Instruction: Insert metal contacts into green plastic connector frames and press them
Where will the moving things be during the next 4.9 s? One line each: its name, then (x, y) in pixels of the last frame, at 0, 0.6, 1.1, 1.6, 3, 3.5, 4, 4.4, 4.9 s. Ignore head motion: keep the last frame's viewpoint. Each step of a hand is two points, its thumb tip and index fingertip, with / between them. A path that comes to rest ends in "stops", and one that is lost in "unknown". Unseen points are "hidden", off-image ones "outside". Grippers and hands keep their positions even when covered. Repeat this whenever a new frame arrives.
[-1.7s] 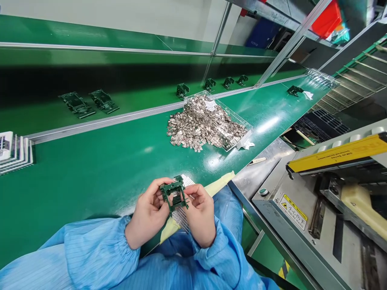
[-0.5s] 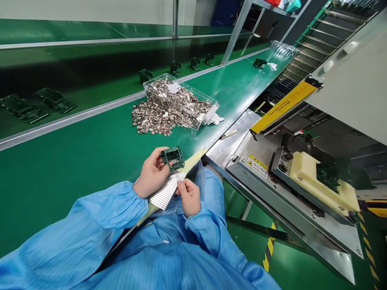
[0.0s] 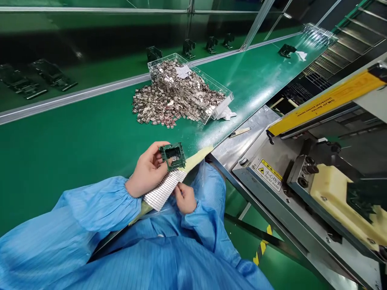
green plastic connector frame: (173, 156) (171, 157) (174, 161) (209, 185) (368, 196) stops
green plastic connector frame: (363, 198) (363, 198) (363, 198) (363, 198) (250, 175) (194, 71) (125, 62) (131, 58) (131, 58)
green plastic connector frame: (53, 75) (53, 75) (53, 75) (53, 75) (53, 75) (53, 75) (53, 75) (61, 100) (72, 133)
left hand: (177, 160)/(171, 147) (169, 160)/(169, 147) (168, 164)/(171, 151) (209, 190)/(213, 165) (251, 192)/(256, 169) (187, 75)/(183, 48) (115, 55)/(93, 32) (81, 42)/(69, 41) (82, 140)/(60, 114)
right hand: (172, 185)/(173, 196) (181, 165)/(178, 163) (171, 159)/(177, 164) (214, 227)/(234, 173) unknown

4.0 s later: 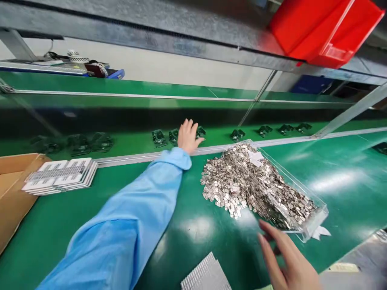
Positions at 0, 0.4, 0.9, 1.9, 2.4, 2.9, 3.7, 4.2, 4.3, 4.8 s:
green plastic connector frame: (174, 136) (166, 160) (152, 200) (205, 238) (208, 259) (206, 262) (223, 276) (233, 282) (234, 282) (231, 280)
small metal contact: hidden hidden hidden (232, 270) (226, 278) hidden hidden hidden hidden hidden
left hand: (203, 138)/(196, 124) (188, 131)/(181, 127) (163, 219)/(159, 186) (217, 275)/(207, 225) (209, 286)/(215, 251) (209, 278)/(215, 256) outside/(229, 286) outside/(247, 284) outside/(247, 284) outside/(247, 282)
right hand: (255, 240)/(254, 221) (239, 204)/(239, 198) (243, 197)/(243, 195) (236, 272)/(233, 267) (218, 272)/(228, 265) (217, 278)/(226, 268) outside outside outside outside

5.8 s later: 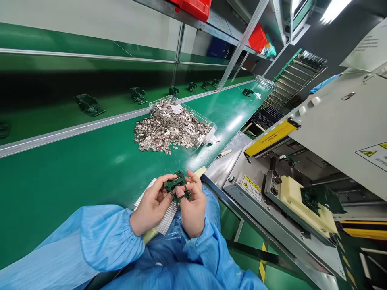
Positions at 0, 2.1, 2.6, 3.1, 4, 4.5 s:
green plastic connector frame: (311, 199) hidden (199, 130) (131, 93) (142, 97) (142, 97)
green plastic connector frame: (178, 188) (309, 185) stops
green plastic connector frame: (90, 105) (90, 105) (90, 105) (90, 105) (103, 94) (156, 174)
small metal contact: hidden hidden hidden hidden (176, 144) (180, 188)
right hand: (177, 188)/(179, 192) outside/(347, 285) unknown

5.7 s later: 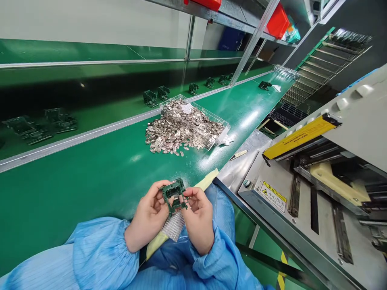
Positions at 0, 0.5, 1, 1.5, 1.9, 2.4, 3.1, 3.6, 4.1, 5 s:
green plastic connector frame: (356, 216) (356, 216) (356, 216) (356, 216) (356, 216) (356, 216) (356, 216) (356, 216) (377, 218) (252, 205)
green plastic connector frame: (174, 196) (177, 203) (188, 183) (193, 191) (192, 189) (189, 185) (191, 186) (249, 229) outside (377, 221)
left hand: (175, 199)/(172, 186) (180, 208)/(175, 193) (192, 190)/(186, 177) (197, 197)/(191, 183) (198, 194)/(191, 181) (190, 189)/(186, 176) (186, 192)/(187, 179) (240, 232)/(245, 202) outside (258, 213)/(267, 197)
right hand: (179, 198)/(182, 197) (180, 205)/(186, 207) (195, 207)/(190, 214) (195, 213)/(188, 224) (189, 210)/(185, 221) (209, 200)/(203, 196) (189, 186)/(192, 191) (266, 278)/(274, 221) outside outside

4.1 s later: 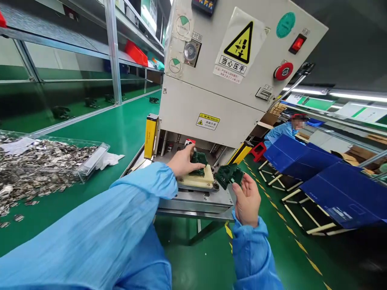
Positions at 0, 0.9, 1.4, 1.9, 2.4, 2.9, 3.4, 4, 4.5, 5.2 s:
green plastic connector frame: (198, 161) (132, 209) (123, 197) outside outside stops
green plastic connector frame: (229, 176) (190, 160) stops
small metal contact: hidden hidden hidden hidden hidden hidden (6, 220) outside hidden hidden
left hand: (205, 164)/(196, 144) (129, 213)/(143, 191) (104, 217)/(119, 185) outside unknown
right hand: (233, 182)/(242, 175) (237, 199)/(235, 202) unknown

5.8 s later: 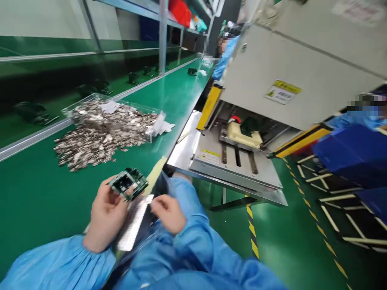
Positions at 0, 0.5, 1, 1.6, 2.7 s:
green plastic connector frame: (129, 184) (123, 185) (117, 187) (113, 190) (281, 192)

